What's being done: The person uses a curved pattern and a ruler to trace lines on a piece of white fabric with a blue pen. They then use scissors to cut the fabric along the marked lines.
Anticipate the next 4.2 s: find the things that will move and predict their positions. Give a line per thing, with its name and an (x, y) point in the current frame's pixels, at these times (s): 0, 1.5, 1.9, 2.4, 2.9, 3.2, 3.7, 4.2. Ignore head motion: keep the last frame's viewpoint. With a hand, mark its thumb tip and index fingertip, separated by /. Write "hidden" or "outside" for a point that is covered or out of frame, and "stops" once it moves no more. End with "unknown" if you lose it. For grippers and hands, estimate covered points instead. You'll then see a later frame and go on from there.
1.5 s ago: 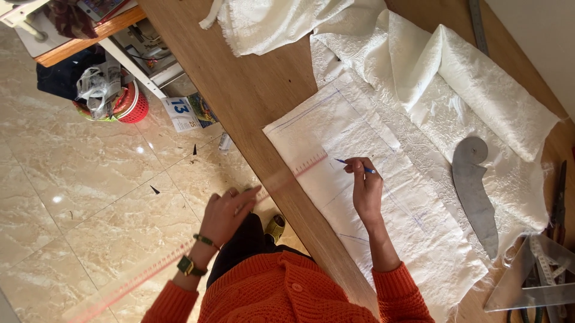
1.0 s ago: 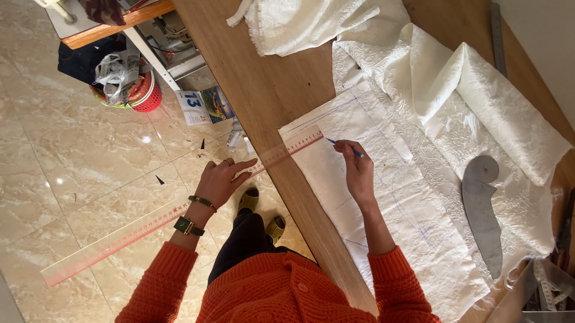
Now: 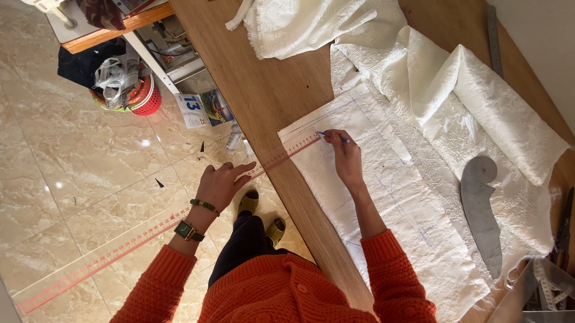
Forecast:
long clear ruler with red markings: (171, 219) (315, 157) (322, 154) stops
blue pen: (334, 137) (371, 225) (370, 223) (373, 221) (375, 220) (379, 187) (334, 120) (352, 160)
left hand: (247, 176)/(255, 162) (326, 174)/(335, 163) (315, 168)/(323, 137) (316, 166)/(321, 140) (314, 167)/(321, 145) (316, 167)/(320, 147) (315, 167)/(320, 147) (318, 175)/(324, 151)
right hand: (335, 132)/(326, 132) (349, 211)/(362, 200) (349, 209)/(363, 199) (349, 207)/(363, 197) (350, 206)/(365, 196) (380, 177)/(374, 169) (337, 118)/(329, 118) (350, 153)/(345, 159)

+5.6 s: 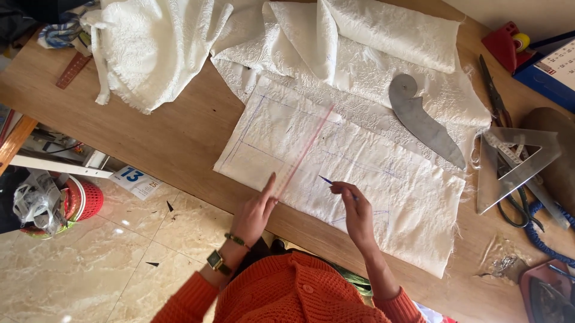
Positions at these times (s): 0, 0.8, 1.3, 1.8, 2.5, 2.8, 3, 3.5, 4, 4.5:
long clear ruler with red markings: (274, 197) (283, 205) (284, 207) (264, 191) (205, 151) (220, 153) (207, 141) (212, 151) (211, 148) (212, 144)
blue pen: (338, 187) (328, 180) (324, 186) (342, 218) (334, 189) (329, 191) (336, 178) (318, 165) (315, 163) (307, 161)
left hand: (276, 200)/(276, 174) (287, 218)/(285, 195) (287, 217)/(284, 194) (266, 192)/(255, 167) (180, 145)/(182, 139) (177, 142)/(174, 135) (177, 136)/(172, 129) (175, 140)/(171, 138) (175, 137)/(172, 134) (177, 134)/(173, 130)
right hand: (348, 189)/(335, 183) (329, 181)/(319, 174) (318, 189)/(311, 181) (335, 216)/(322, 214) (308, 191)/(310, 169) (306, 190)/(308, 169) (325, 177)/(323, 165) (318, 159)/(313, 166) (308, 157)/(307, 165) (298, 157)/(297, 163)

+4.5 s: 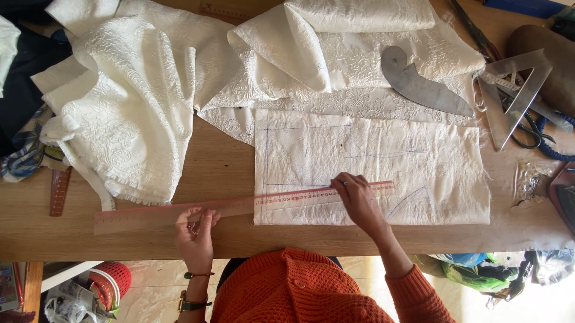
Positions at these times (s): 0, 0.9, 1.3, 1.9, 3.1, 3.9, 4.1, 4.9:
long clear ruler with red markings: (244, 205) (246, 200) (247, 200) (250, 198) (237, 199) (232, 194) (226, 138) (239, 163)
blue pen: (343, 183) (307, 194) (326, 188) (290, 185) (375, 195) (366, 250) (367, 260) (330, 227)
left hand: (207, 213)/(201, 210) (207, 205)/(200, 203) (206, 204)/(199, 202) (207, 202)/(199, 199) (206, 204)/(200, 205) (262, 220)/(265, 209) (240, 167)/(253, 168) (257, 167)/(277, 159)
right hand: (333, 183)/(333, 188) (300, 193)/(301, 195) (317, 188)/(314, 193) (288, 184)/(284, 187) (367, 191)/(359, 193) (323, 267)/(325, 240) (346, 253)/(344, 239) (327, 232)/(329, 218)

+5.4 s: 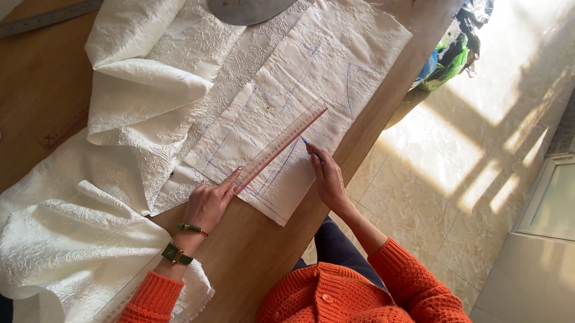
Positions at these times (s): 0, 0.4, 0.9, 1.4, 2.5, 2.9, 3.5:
blue pen: (313, 151) (311, 150) (306, 153) (297, 160) (264, 198) (256, 208) (248, 235)
left hand: (233, 190)/(239, 169) (234, 191)/(238, 170) (236, 194)/(240, 172) (239, 196)/(242, 174) stops
right hand: (314, 156)/(307, 143) (311, 155)/(305, 142) (306, 159)/(299, 148) (296, 166)/(289, 157) (266, 209)/(260, 203) (262, 215)/(256, 212) (252, 240)/(245, 238)

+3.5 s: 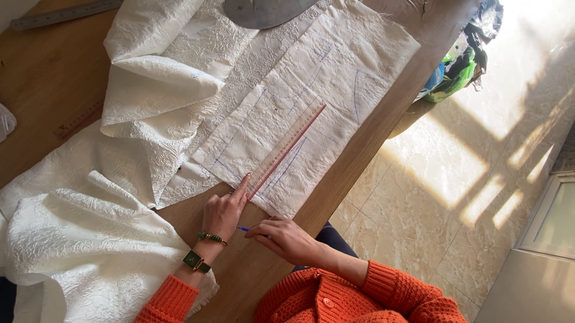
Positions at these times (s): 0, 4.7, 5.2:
long clear ruler with red markings: (230, 209) (336, 26) (336, 26)
blue pen: (252, 231) (371, 15) (371, 15)
left hand: (247, 196)/(249, 174) (281, 230)/(284, 224) (282, 217)/(286, 222)

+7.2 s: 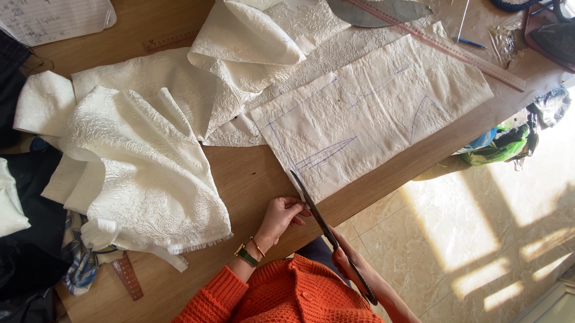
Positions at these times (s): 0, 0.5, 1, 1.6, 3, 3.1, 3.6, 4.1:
large black tailor's scissors: (332, 239) (326, 229) (319, 216) (312, 202) (298, 181) (300, 183) (348, 209) (362, 227)
thin white fabric strip: hidden (299, 194) (294, 184) (290, 177) (281, 164) (281, 164) (225, 143) (245, 152)
left hand: (304, 204)/(309, 206) (304, 204)/(309, 207) (304, 206)/(307, 210) (303, 207)/(306, 210) (300, 208)/(303, 212) (300, 208)/(303, 212) (186, 174)/(186, 172) (310, 186)/(304, 162)
right hand: (336, 249)/(324, 226) (328, 237)/(320, 216) (322, 222)/(314, 204) (314, 206)/(305, 190) (297, 184)/(293, 169) (296, 184)/(292, 168) (357, 214)/(337, 203) (376, 234)/(350, 229)

